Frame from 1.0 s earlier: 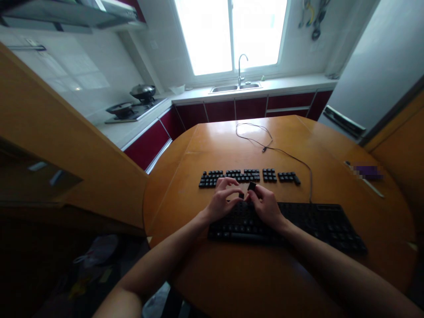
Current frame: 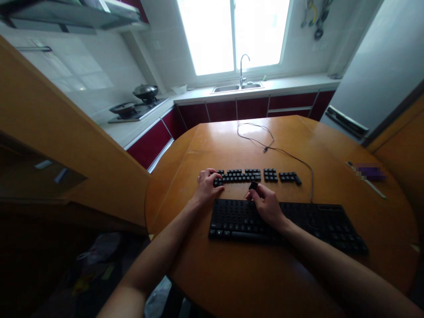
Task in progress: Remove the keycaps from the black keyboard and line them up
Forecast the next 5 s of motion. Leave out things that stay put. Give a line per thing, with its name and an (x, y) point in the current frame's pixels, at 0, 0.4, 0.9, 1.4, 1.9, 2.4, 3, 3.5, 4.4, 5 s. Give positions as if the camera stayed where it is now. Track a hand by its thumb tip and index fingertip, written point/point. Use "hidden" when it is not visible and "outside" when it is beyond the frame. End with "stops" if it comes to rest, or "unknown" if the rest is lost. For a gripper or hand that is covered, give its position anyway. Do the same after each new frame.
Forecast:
wire keycap puller with black handle: (254, 185) (254, 185) (251, 197) (242, 209) (252, 190) (251, 190) (253, 188) (254, 187) (253, 189) (251, 198)
black keycap: hidden hidden hidden hidden (246, 201) (245, 201) (244, 200) (223, 185) stops
left hand: (223, 187)/(222, 179) (222, 186)/(221, 177) (231, 186)/(233, 181) (232, 186)/(234, 184) (243, 202)/(243, 193) (245, 204)/(247, 196) (246, 203)/(247, 198) (227, 188)/(227, 185) (225, 186)/(222, 181) (226, 181)/(223, 181)
right hand: (250, 190)/(249, 196) (250, 190)/(249, 197) (250, 203)/(254, 211) (246, 214)/(251, 222) (251, 194)/(246, 195) (250, 194)/(248, 197) (251, 194)/(251, 201) (251, 192)/(251, 197) (250, 193)/(249, 198) (251, 205)/(258, 212)

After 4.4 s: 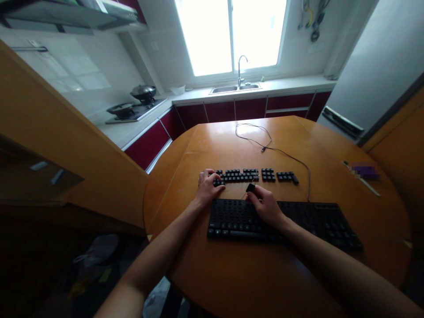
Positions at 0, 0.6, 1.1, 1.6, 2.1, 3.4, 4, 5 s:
wire keycap puller with black handle: (250, 188) (249, 197) (246, 208) (249, 191) (250, 191) (251, 187) stops
black keycap: hidden hidden hidden (245, 204) (243, 200) (223, 184) stops
left hand: (224, 186)/(220, 181) (225, 181)/(221, 181) (225, 181)/(225, 181) (233, 188)/(233, 187) (245, 204)/(244, 198) (228, 187)/(228, 183) stops
right hand: (248, 192)/(247, 198) (249, 204)/(256, 211) (252, 217)/(260, 222) (248, 195)/(248, 201) (248, 196)/(245, 198) (250, 192)/(250, 198) stops

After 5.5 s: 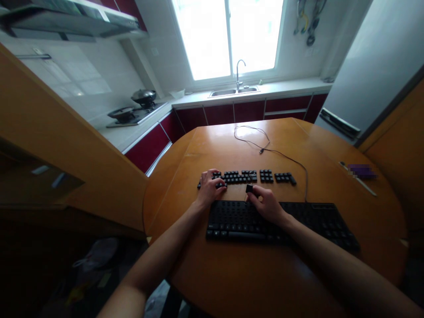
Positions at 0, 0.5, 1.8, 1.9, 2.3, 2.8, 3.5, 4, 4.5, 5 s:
wire keycap puller with black handle: (249, 188) (249, 188) (256, 194) (255, 195) (254, 195) (258, 190) (256, 193) (256, 193) (260, 196) (260, 209)
black keycap: hidden hidden (249, 205) (247, 204) (248, 205) (235, 187) (225, 186) (225, 185) hidden hidden
left hand: (225, 187)/(224, 185) (225, 187)/(224, 181) (246, 208)/(245, 198) (247, 208)/(247, 201) (246, 208)/(252, 203) (237, 190)/(237, 188) (231, 188)/(230, 183) (231, 188)/(229, 178) (231, 184)/(228, 175) (233, 185)/(234, 181)
right hand: (248, 194)/(248, 200) (248, 194)/(248, 200) (254, 199)/(251, 202) (254, 200)/(251, 202) (253, 200)/(251, 203) (255, 195)/(254, 203) (254, 198)/(253, 204) (254, 198)/(253, 204) (259, 202)/(261, 208) (264, 219)/(272, 225)

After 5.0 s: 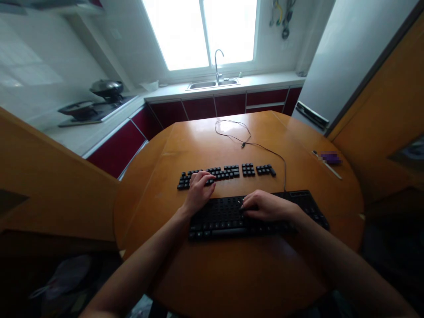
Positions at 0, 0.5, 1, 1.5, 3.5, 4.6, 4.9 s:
wire keycap puller with black handle: (242, 205) (237, 191) (236, 191) (238, 189) (251, 199) (242, 185) (242, 185)
left hand: (214, 183)/(215, 179) (223, 195)/(225, 189) (230, 203)/(230, 195) (230, 202)/(236, 198) (226, 187)/(228, 181) (236, 199)/(236, 193) (234, 199)/(241, 194)
right hand: (246, 215)/(254, 219) (237, 198)/(236, 202) (234, 197)/(231, 198) (237, 196)/(234, 198) (253, 206)/(261, 209) (240, 192)/(237, 193) (240, 190)/(238, 193)

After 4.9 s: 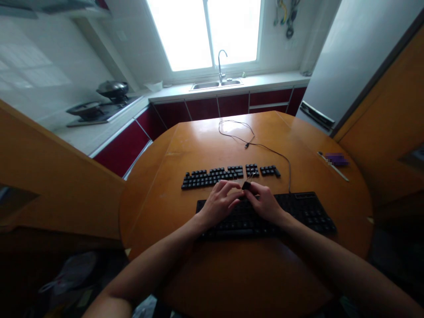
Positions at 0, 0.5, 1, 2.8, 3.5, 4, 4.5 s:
wire keycap puller with black handle: (246, 185) (249, 183) (248, 184) (268, 208) (250, 188) (250, 189) (251, 185)
black keycap: (240, 198) (224, 178) (220, 182) hidden hidden hidden hidden
left hand: (238, 200)/(245, 195) (228, 181)/(227, 178) (226, 184)/(225, 179) (225, 179)/(227, 174) (232, 185)/(233, 181) (244, 202)/(241, 193) (242, 201)/(247, 196)
right hand: (244, 191)/(243, 194) (245, 187)/(246, 194) (245, 189)/(244, 195) (266, 217)/(268, 218) (249, 195)/(246, 197) (243, 194)/(241, 195) (245, 191)/(247, 194)

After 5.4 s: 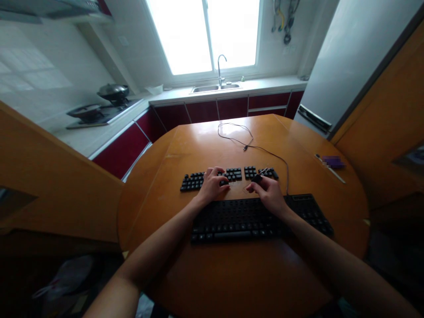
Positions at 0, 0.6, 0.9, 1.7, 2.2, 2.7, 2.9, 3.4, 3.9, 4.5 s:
wire keycap puller with black handle: (257, 178) (263, 173) (264, 173) (260, 207) (269, 210) (257, 196) (256, 184) (250, 186) (251, 183) (259, 177)
black keycap: hidden hidden hidden hidden hidden (255, 209) (247, 194) (242, 196) (241, 195) (228, 183)
left hand: (229, 187)/(228, 183) (228, 185)/(227, 179) (227, 185)/(227, 178) (229, 181)/(230, 173) (228, 181)/(231, 174) (229, 180)/(232, 176) (240, 194)/(240, 184) (245, 200)/(243, 191) (242, 196)/(243, 192) (232, 186)/(232, 182)
right hand: (250, 182)/(249, 187) (257, 176)/(255, 182) (258, 177)/(256, 181) (263, 215)/(267, 218) (270, 221)/(271, 221) (258, 205)/(259, 209) (252, 191)/(249, 192) (245, 192)/(242, 191) (246, 188)/(247, 192) (252, 180)/(252, 186)

